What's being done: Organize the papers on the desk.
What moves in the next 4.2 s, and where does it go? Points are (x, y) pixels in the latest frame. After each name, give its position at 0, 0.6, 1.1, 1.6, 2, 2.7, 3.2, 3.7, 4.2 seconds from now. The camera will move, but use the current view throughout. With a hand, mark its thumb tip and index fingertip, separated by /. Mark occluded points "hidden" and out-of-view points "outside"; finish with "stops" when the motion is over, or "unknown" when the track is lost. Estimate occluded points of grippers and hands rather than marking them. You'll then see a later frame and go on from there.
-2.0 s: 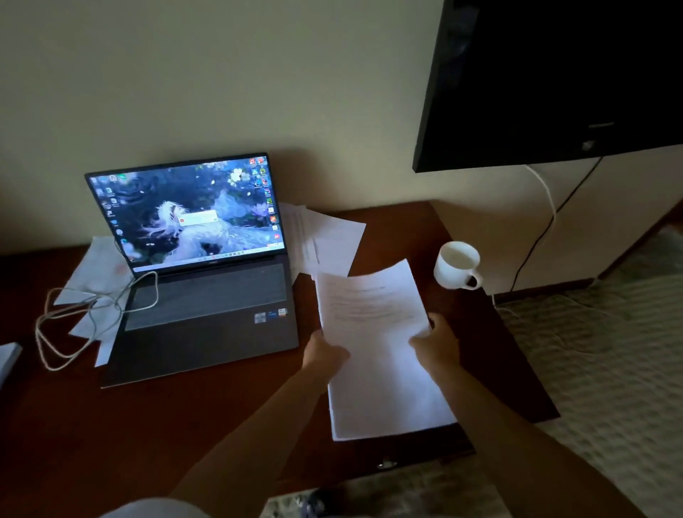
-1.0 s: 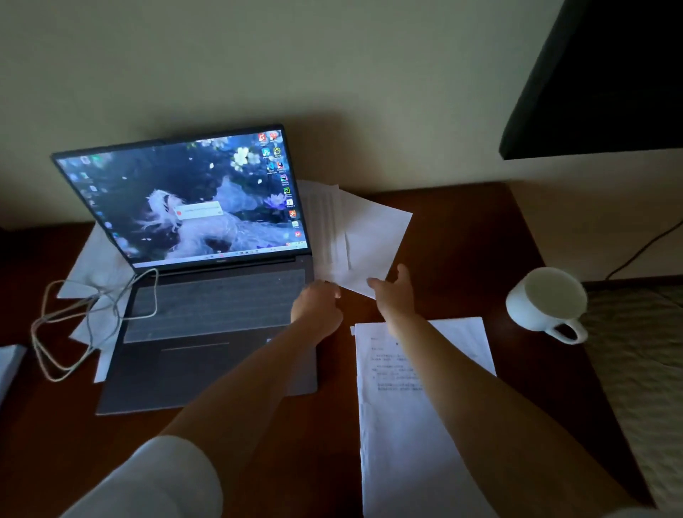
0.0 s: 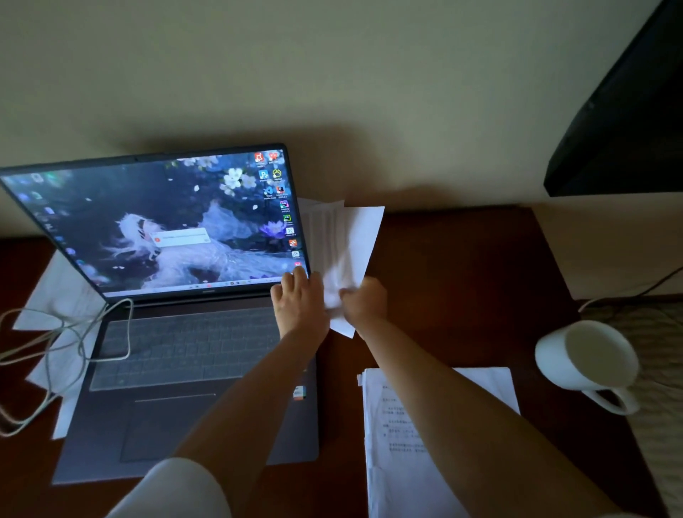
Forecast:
white sheets with printed rows: (326, 248) (358, 252) (403, 265) (420, 389) (408, 506) (329, 510) (339, 497) (308, 506) (269, 507)
blank white sheet: (360, 246) (431, 250) (500, 277) (461, 466) (511, 496) outside (489, 480) (464, 486) (459, 493)
left hand: (325, 310)/(314, 291) (308, 305)/(320, 295) (368, 313)/(372, 337) (349, 432)/(363, 452) outside outside outside outside outside
right hand: (345, 290)/(352, 288) (429, 297)/(430, 296) (444, 345)/(452, 339) (518, 495)/(538, 473) outside outside outside outside outside

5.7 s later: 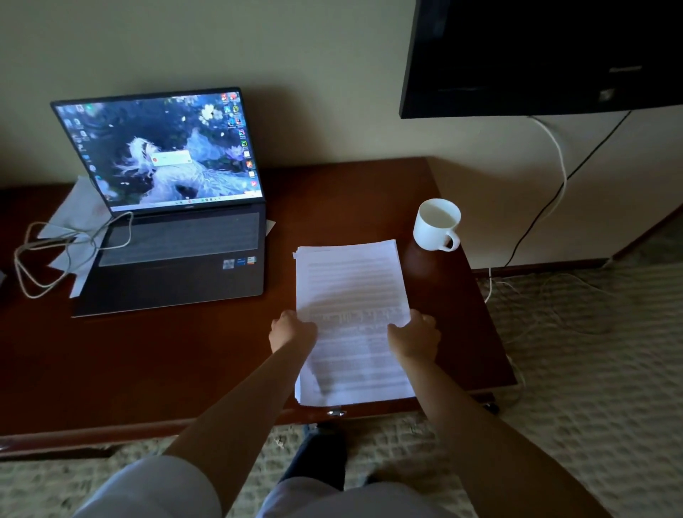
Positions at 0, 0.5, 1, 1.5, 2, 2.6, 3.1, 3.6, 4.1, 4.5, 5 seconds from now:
white sheets with printed rows: (352, 320) (386, 294) stops
papers with a red stamp: (78, 211) (78, 211) (78, 211) (78, 211) (78, 211) (98, 202) (87, 182) (89, 181) (102, 193) (104, 192) (76, 185)
left hand: (306, 331)/(301, 321) (253, 331)/(253, 322) (180, 315)/(191, 310) (104, 303)/(113, 294) (35, 242)/(49, 236) (73, 208)/(60, 210) (54, 194)/(59, 194) (60, 193)/(67, 193) (67, 204)/(72, 205) (68, 204)/(73, 205) (20, 189)/(33, 193)
right hand: (397, 325)/(411, 314) (332, 310)/(339, 290) (242, 307)/(251, 289) (152, 293)/(158, 283) (75, 228)/(78, 228) (72, 211)/(78, 204) (73, 214)/(84, 206) (63, 174)/(57, 167) (77, 208)/(95, 200) (85, 186)/(80, 192) (91, 189)/(99, 191)

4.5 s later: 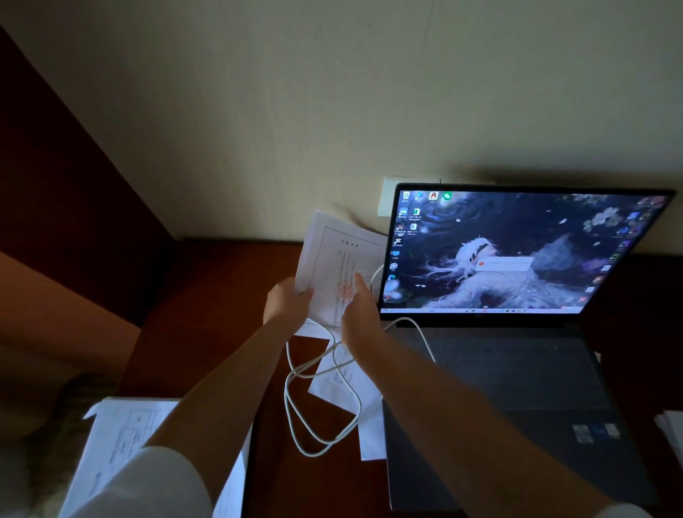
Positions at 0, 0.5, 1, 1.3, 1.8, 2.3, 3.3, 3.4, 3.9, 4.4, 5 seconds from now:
papers with a red stamp: (341, 269) (322, 263) (283, 244) (245, 239) (192, 301) (298, 421) (385, 489) (402, 485) (396, 473) (459, 374) (528, 403)
left hand: (307, 287)/(303, 283) (263, 270)/(268, 269) (196, 276)/(198, 270) (175, 308)/(178, 295) (134, 456)/(117, 431) outside outside outside outside outside outside
right hand: (348, 274)/(334, 279) (355, 279)/(349, 275) unknown

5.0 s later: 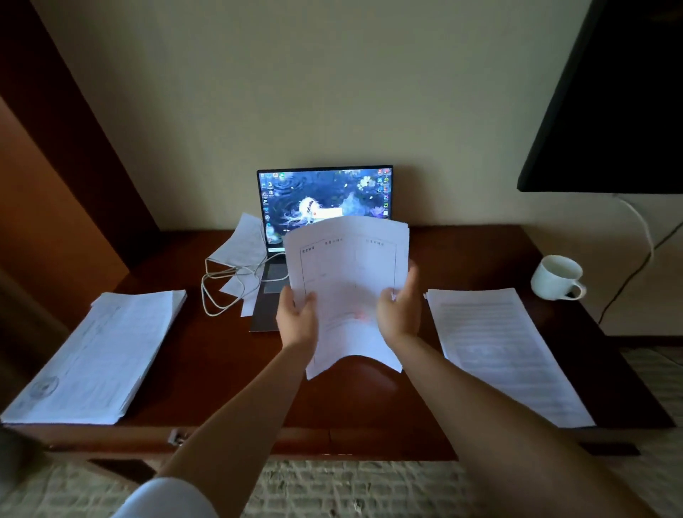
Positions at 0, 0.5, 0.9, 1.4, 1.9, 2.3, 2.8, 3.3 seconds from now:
papers with a red stamp: (348, 290) (439, 334) (460, 369) (463, 369) (500, 348) stops
left hand: (311, 295)/(308, 287) (427, 313)/(422, 303) (453, 334)/(462, 334) (447, 346)/(439, 335) (366, 334)/(373, 322) (264, 338)/(274, 326) (218, 306)/(227, 300) (209, 268)/(217, 266)
right hand: (392, 295)/(402, 263) (517, 311)/(518, 293) (542, 337)/(532, 324) (536, 346)/(537, 323) (433, 323)/(439, 301) (332, 329)/(339, 303) (269, 292)/(268, 284) (244, 261)/(244, 257)

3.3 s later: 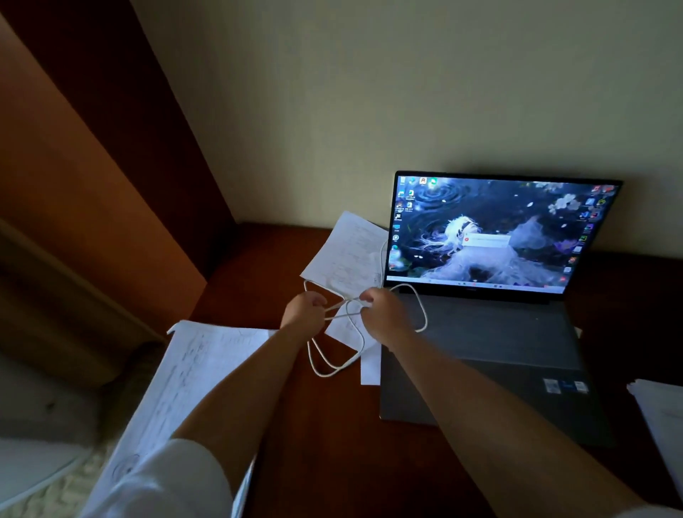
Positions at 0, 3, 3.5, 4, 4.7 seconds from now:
bunch of forms with black stamps: (350, 265) (352, 240) (344, 229) (341, 225) (308, 215)
white charging cable: (341, 320) hidden hidden hidden (317, 325)
left hand: (316, 307)/(325, 301) (371, 272)/(350, 270) (350, 265)/(329, 258) (314, 255)/(311, 257) (264, 249)/(269, 238)

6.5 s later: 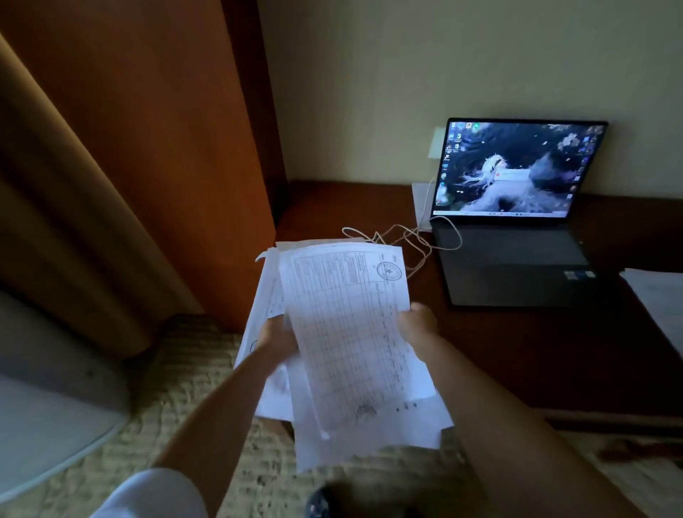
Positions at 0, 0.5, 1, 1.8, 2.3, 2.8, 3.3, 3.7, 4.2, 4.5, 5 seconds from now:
bunch of forms with black stamps: (352, 344) (342, 327) (363, 287) (355, 321) (337, 321) (317, 325) (308, 283) (304, 240) (303, 254) stops
left hand: (305, 336)/(302, 333) (303, 314)/(299, 312) (275, 298)/(272, 298) (244, 344)/(255, 346) (239, 350)/(235, 342) (273, 346)/(269, 334) (275, 326)/(272, 311) (270, 287)/(261, 272) (277, 242)/(249, 220) (279, 239)/(242, 217) (219, 185)/(230, 194)
right hand: (403, 315)/(396, 315) (381, 302)/(380, 302) (439, 279)/(441, 272) (422, 345)/(428, 339) (383, 356)/(383, 351) (363, 347)/(360, 343) (354, 311)/(355, 296) (365, 269)/(355, 256) (359, 239)/(372, 194) (352, 214)/(403, 185) (366, 172)/(371, 183)

